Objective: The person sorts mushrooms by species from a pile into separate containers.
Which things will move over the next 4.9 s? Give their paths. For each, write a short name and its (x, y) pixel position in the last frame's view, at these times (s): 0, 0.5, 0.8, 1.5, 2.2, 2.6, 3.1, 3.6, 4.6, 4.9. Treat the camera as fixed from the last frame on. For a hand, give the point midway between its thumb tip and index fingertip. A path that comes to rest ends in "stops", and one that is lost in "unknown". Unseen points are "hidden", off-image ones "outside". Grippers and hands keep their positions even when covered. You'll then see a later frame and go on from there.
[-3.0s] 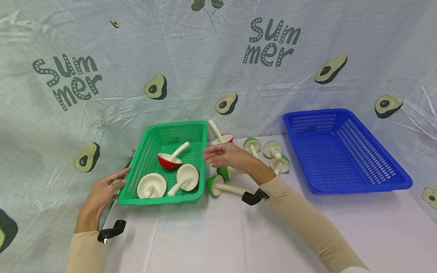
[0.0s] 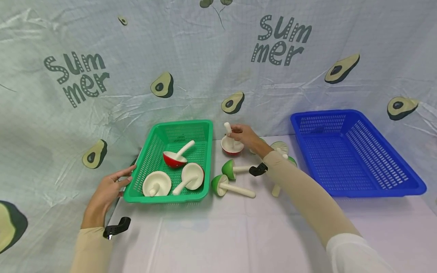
red-capped toy mushroom: (231, 142) (234, 143) (237, 145) (239, 149) (239, 151) (238, 150) (237, 143) (225, 139) (195, 142) (187, 145)
right hand: (224, 132) (230, 133) (235, 138) (244, 153) (243, 157) (241, 156) (239, 151) (228, 148) (199, 150) (192, 152)

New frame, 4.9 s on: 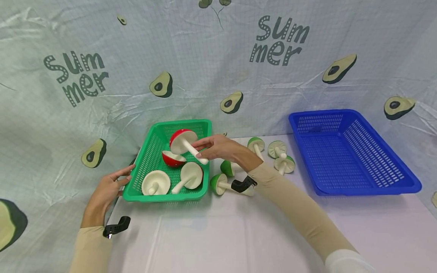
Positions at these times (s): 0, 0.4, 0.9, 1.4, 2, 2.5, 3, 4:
red-capped toy mushroom: (186, 144) (177, 152) (171, 159) (174, 171) stops
left hand: (130, 170) (130, 170) (130, 170) (130, 170) (131, 170) (132, 163) (158, 155) (200, 164)
right hand: (191, 152) (182, 156) (178, 161) (179, 164) (195, 154) (220, 151) (253, 149) (337, 144)

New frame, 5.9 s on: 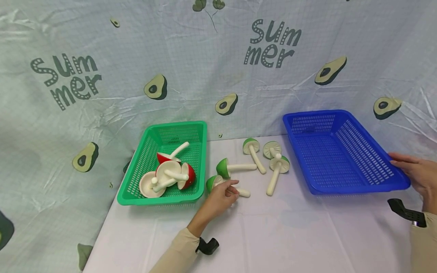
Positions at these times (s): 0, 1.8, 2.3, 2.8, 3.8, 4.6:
green-capped toy mushroom: (223, 187) (248, 167) (263, 163) (271, 157) (298, 156) (337, 169)
left hand: (235, 189) (239, 176) (255, 177) (264, 171) (291, 166) (286, 168)

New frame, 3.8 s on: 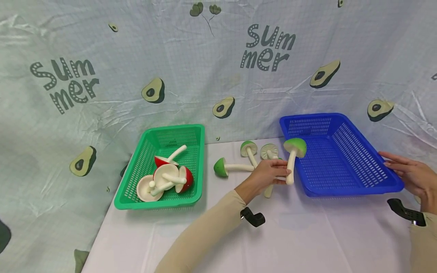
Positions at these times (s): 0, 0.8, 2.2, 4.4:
green-capped toy mushroom: (294, 155) (334, 168) stops
green-capped toy mushroom: (229, 168) (229, 168) (231, 165) (252, 150)
left hand: (289, 167) (283, 169) (238, 169) (251, 159)

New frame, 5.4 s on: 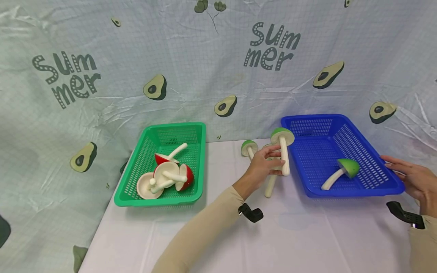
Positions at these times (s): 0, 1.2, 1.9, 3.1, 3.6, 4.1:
green-capped toy mushroom: (283, 145) (310, 158) (335, 156) stops
left hand: (282, 154) (300, 157) (266, 161) (269, 183) (267, 186) unknown

